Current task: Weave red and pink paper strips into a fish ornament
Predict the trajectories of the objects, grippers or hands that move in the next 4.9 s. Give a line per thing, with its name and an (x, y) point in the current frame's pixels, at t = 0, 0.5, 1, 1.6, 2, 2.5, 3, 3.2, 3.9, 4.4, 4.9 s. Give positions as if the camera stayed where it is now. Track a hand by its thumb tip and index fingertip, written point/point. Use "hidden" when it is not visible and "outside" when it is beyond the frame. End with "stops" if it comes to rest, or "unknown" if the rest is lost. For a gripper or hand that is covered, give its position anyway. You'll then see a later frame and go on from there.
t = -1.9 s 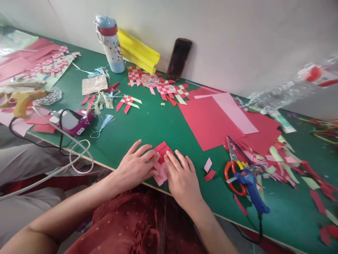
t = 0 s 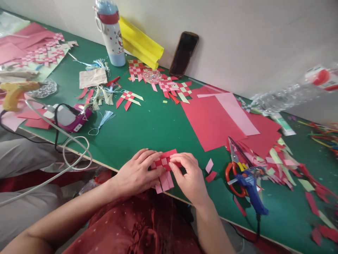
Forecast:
red and pink woven paper piece: (164, 166) (165, 167) (167, 173) (170, 167) (169, 165) (169, 161) (169, 164) (169, 163) (170, 163) (169, 161) (168, 160)
blue hot glue gun: (249, 186) (249, 186) (249, 186) (249, 186) (249, 186) (249, 186) (249, 186) (249, 186) (297, 202) (203, 187) (195, 184)
left hand: (160, 180)/(166, 169) (151, 192)/(160, 163) (156, 174)/(158, 175) (162, 159)/(162, 163) (164, 175)/(167, 176) (172, 175)/(165, 170) (167, 168)/(163, 171) (168, 169)/(163, 173) (169, 169)/(163, 173) (167, 169)/(165, 174) (166, 169)/(164, 174)
right hand: (173, 162)/(170, 163) (184, 171)/(179, 165) (196, 178)/(192, 170) (192, 175)/(194, 168) (186, 171)/(186, 164) (186, 173)/(184, 163) (226, 184)/(225, 174) (261, 197)/(269, 189) (278, 203)/(293, 197) (205, 203)/(197, 196) (197, 198)/(192, 192)

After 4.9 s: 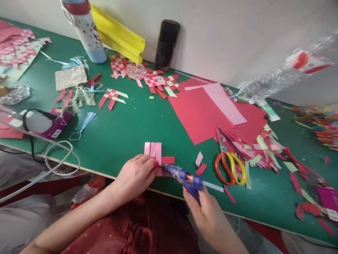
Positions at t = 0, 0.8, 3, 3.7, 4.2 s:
blue hot glue gun: (185, 179) (184, 182) (314, 194) (253, 173) (252, 176)
left hand: (154, 167)/(153, 171) (155, 167)/(154, 170) (156, 179)/(157, 169) (156, 181)/(157, 171) (143, 184)/(148, 174)
right hand: (186, 192)/(183, 186) (184, 194)/(178, 174) (291, 194)/(292, 180) (239, 180)/(249, 167) (161, 178)/(155, 167)

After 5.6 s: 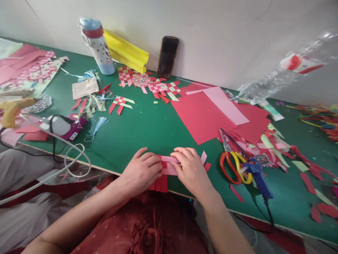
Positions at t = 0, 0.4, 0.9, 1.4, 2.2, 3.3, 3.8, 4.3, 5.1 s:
red and pink woven paper piece: (164, 169) (164, 170) (169, 170) (175, 174) (180, 162) (182, 146) (182, 147) (180, 146) (179, 163)
left hand: (160, 171)/(161, 169) (156, 165)/(161, 164) (165, 159)/(166, 163) (174, 163)/(173, 166) (178, 161)/(175, 158) (173, 153)/(172, 158) (173, 152)/(170, 155) (175, 156)/(173, 160) (168, 156)/(173, 157)
right hand: (172, 160)/(170, 157) (172, 164)/(170, 167) (189, 159)/(189, 154) (183, 157)/(182, 162) (185, 158)/(179, 153) (173, 163)/(170, 162) (172, 163)/(169, 165) (171, 162)/(168, 164) (185, 164)/(179, 159)

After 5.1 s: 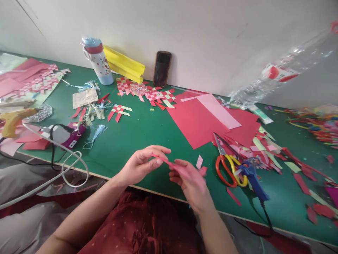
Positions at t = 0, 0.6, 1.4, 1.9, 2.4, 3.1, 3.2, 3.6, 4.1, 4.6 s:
red and pink woven paper piece: (174, 167) (169, 169) (166, 172) (166, 172) (166, 172) (165, 171) (165, 170) (165, 170) (164, 167) (163, 163)
left hand: (163, 160)/(168, 161) (161, 160)/(160, 148) (165, 167)/(160, 148) (165, 166)/(161, 149) (168, 167)/(159, 144) (167, 164)/(161, 147) (167, 162)/(160, 148) (168, 167)/(161, 145) (168, 165)/(158, 145) (165, 158)/(155, 141)
right hand: (180, 168)/(175, 163) (180, 168)/(188, 153) (181, 164)/(186, 153) (183, 163)/(187, 153) (176, 166)/(182, 153) (180, 162)/(179, 166) (179, 162)/(179, 166) (180, 161)/(179, 165) (175, 164)/(170, 160) (163, 170)/(162, 177)

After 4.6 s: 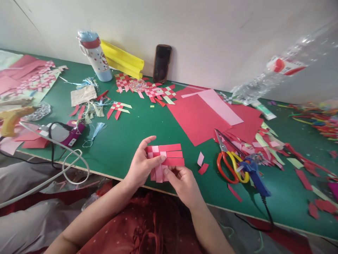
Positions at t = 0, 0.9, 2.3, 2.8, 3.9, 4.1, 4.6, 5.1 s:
red and pink woven paper piece: (164, 161) (163, 168) (173, 133) (172, 133) (174, 138) stops
blue hot glue gun: (254, 172) (254, 172) (264, 173) (297, 179) (304, 197) stops
left hand: (166, 155)/(155, 138) (165, 150)/(158, 161) (173, 138)/(169, 137) (171, 139)/(167, 137) (173, 142)/(169, 141) stops
right hand: (163, 167)/(163, 174) (167, 173)/(168, 178) (260, 180)/(264, 173) (290, 190)/(293, 178) (267, 248)/(263, 238) (278, 237)/(276, 231) (253, 218)/(248, 222) (225, 208)/(210, 214)

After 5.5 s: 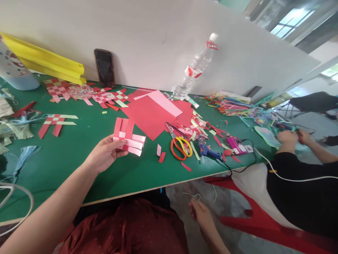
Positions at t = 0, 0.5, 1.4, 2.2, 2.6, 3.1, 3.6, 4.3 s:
red and pink woven paper piece: (127, 138) (127, 136) (127, 137) (124, 132) (125, 133) (114, 125) (128, 132) (134, 137)
scissors with orange and yellow handles: (178, 141) (178, 141) (178, 141) (173, 129) (169, 118) (141, 138) (146, 125) (149, 127)
left hand: (127, 141)/(125, 141) (128, 141)/(125, 141) (129, 141)/(127, 139) (125, 134)/(127, 134) (123, 131)/(127, 134) (112, 123)/(114, 127) (123, 135)/(127, 134) (121, 129)/(129, 134)
right hand: (191, 196)/(190, 208) (185, 204)/(186, 199) (201, 172)/(198, 166) unknown

